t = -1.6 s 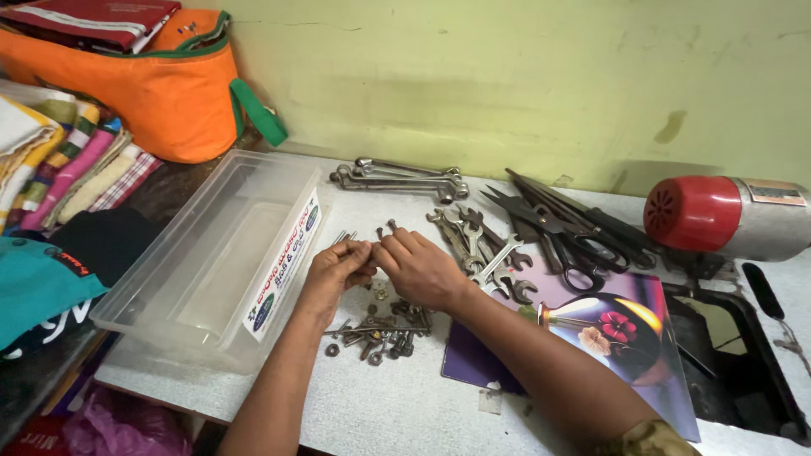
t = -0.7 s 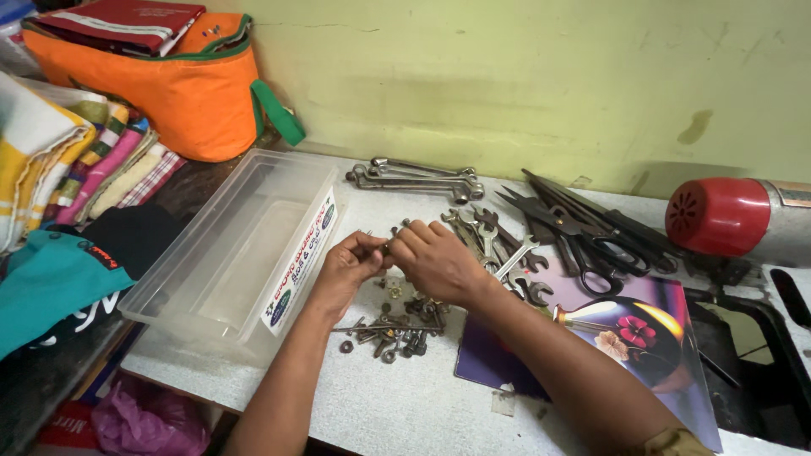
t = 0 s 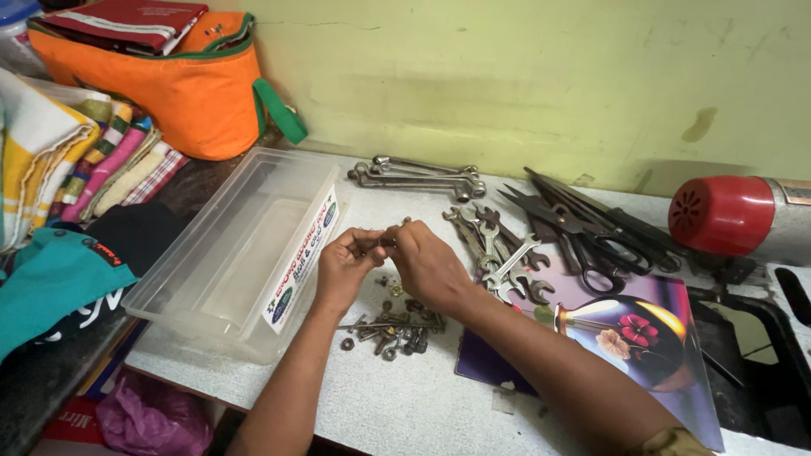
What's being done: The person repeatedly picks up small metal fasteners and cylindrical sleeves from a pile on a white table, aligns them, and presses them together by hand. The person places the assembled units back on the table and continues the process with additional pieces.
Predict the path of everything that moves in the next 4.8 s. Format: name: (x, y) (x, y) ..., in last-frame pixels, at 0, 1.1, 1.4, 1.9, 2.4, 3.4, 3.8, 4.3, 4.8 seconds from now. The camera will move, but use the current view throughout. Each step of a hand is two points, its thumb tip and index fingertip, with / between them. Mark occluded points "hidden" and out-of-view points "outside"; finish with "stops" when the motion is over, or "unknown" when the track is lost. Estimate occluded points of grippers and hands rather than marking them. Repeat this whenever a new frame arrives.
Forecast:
left hand: (384, 250)/(382, 237) (383, 248)/(381, 230) (384, 252)/(383, 238) (388, 249)/(381, 235) (378, 247)/(379, 234) (391, 255)/(390, 233) (393, 248)/(389, 232) (373, 242)/(368, 233) (372, 239)/(376, 228)
right hand: (388, 252)/(392, 237) (391, 244)/(389, 246) (389, 247)/(390, 249) (387, 245)/(388, 238) (388, 233)/(383, 246) (391, 248)/(394, 253) (392, 244)/(397, 247) (420, 221)/(416, 217) (389, 250)/(385, 238)

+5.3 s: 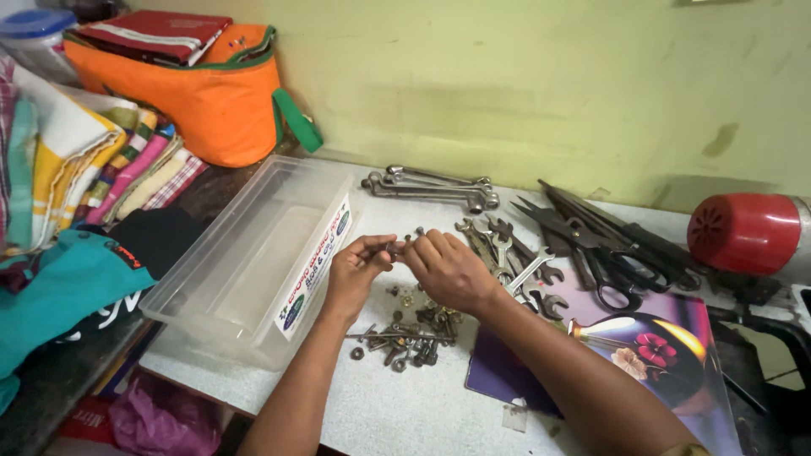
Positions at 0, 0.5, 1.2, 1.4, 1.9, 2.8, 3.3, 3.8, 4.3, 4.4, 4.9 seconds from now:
left hand: (392, 252)/(395, 236) (388, 255)/(389, 244) (388, 253)/(389, 243) (387, 248)/(391, 241) (389, 255)/(391, 241) (381, 246)/(388, 238) (377, 242)/(382, 234) (377, 246)/(383, 233) (376, 245)/(382, 235) (378, 247)/(383, 235) (391, 256)/(391, 236)
right hand: (415, 264)/(410, 249) (398, 253)/(406, 276) (393, 259)/(398, 275) (403, 264)/(401, 258) (397, 251)/(406, 277) (391, 263)/(400, 258) (386, 260)/(400, 258) (390, 253)/(401, 267) (390, 252)/(400, 272) (390, 247)/(395, 274) (400, 241)/(393, 264)

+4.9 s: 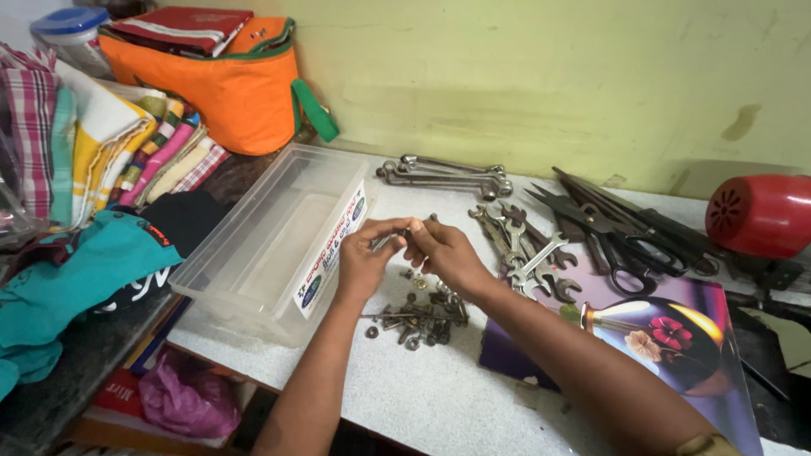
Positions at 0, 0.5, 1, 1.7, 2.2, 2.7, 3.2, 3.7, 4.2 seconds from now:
dark metal bolt with nut and washer: (402, 232) (401, 233) (404, 242) (403, 251) (405, 237) (409, 232) (408, 234) (409, 234) (415, 238)
left hand: (404, 241)/(405, 222) (400, 240)/(400, 220) (403, 240)/(409, 230) (405, 249)/(404, 246) (412, 248)/(406, 228) (413, 240)/(411, 221) (409, 239)/(407, 224) (408, 240)/(405, 228) (413, 244)/(414, 234)
right hand: (413, 226)/(406, 249) (414, 227)/(408, 241) (412, 234)/(415, 254) (406, 250)/(412, 263) (413, 242)/(416, 237) (415, 240)/(421, 232) (417, 237)/(418, 231) (419, 225)/(415, 239) (419, 226)/(415, 243)

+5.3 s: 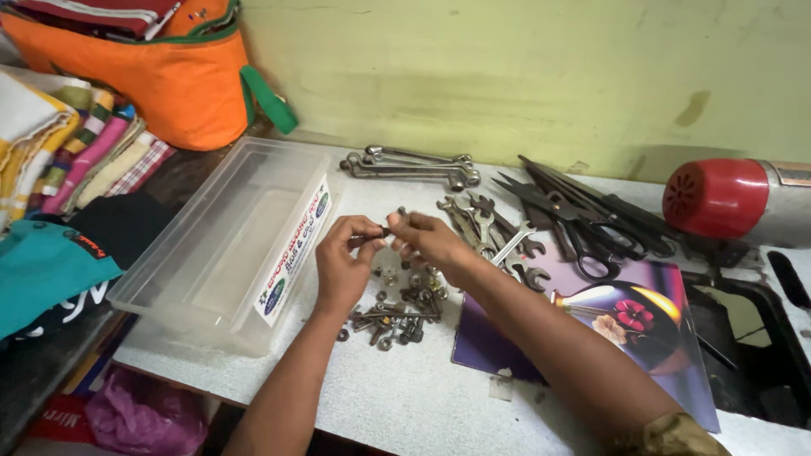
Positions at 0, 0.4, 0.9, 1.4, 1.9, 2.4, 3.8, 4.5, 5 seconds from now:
left hand: (380, 243)/(377, 232) (384, 242)/(381, 229) (381, 244)/(383, 225) (378, 244)/(385, 223) (381, 242)/(388, 223) (390, 236)/(391, 220) (377, 245)/(376, 234) (386, 245)/(387, 239) (387, 248)/(388, 240)
right hand: (395, 221)/(397, 239) (400, 236)/(401, 230) (399, 231)/(401, 238) (400, 229)/(398, 238) (403, 217)/(402, 247) (401, 233)/(397, 232) (397, 234)/(391, 242) (392, 238)/(394, 248) (395, 249)/(396, 243)

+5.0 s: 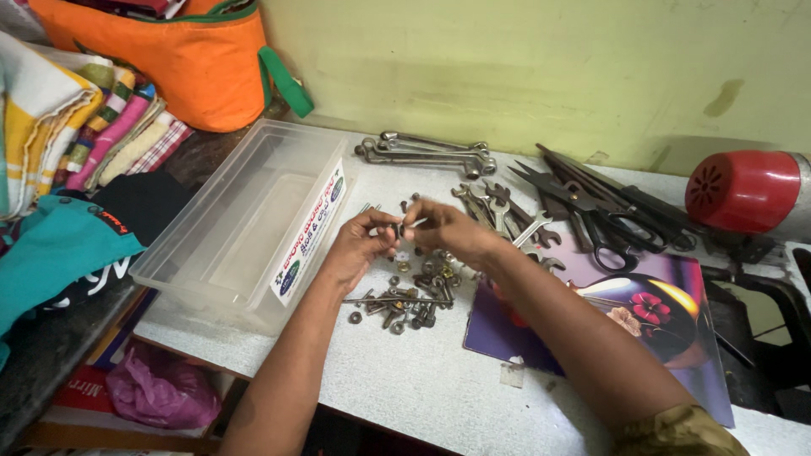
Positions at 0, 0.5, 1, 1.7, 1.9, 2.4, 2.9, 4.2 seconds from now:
right hand: (404, 234)/(405, 227) (409, 236)/(411, 221) (412, 234)/(413, 218) (411, 234)/(411, 217) (402, 219)/(408, 240) (410, 209)/(410, 242) (410, 229)/(408, 227) (420, 245)/(414, 212)

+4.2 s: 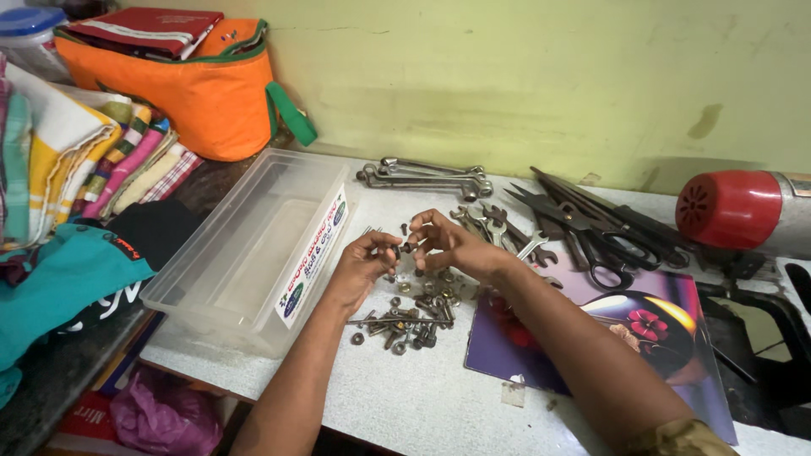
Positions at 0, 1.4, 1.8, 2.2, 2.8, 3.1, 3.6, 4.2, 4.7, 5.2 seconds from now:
left hand: (395, 254)/(397, 245) (401, 255)/(401, 246) (398, 265)/(398, 253) (405, 261)/(404, 240) (411, 260)/(405, 247) (412, 264)/(409, 258) (408, 262)/(406, 262) (406, 258)/(403, 256) (411, 262)/(408, 257) (413, 267)/(410, 259)
right hand: (420, 266)/(414, 234) (417, 260)/(414, 242) (417, 258)/(412, 228) (415, 247)/(420, 246) (413, 251)/(412, 246) (420, 237)/(409, 255) (411, 245)/(417, 260) (426, 262)/(422, 255) (423, 267)/(416, 235) (423, 256)/(417, 249)

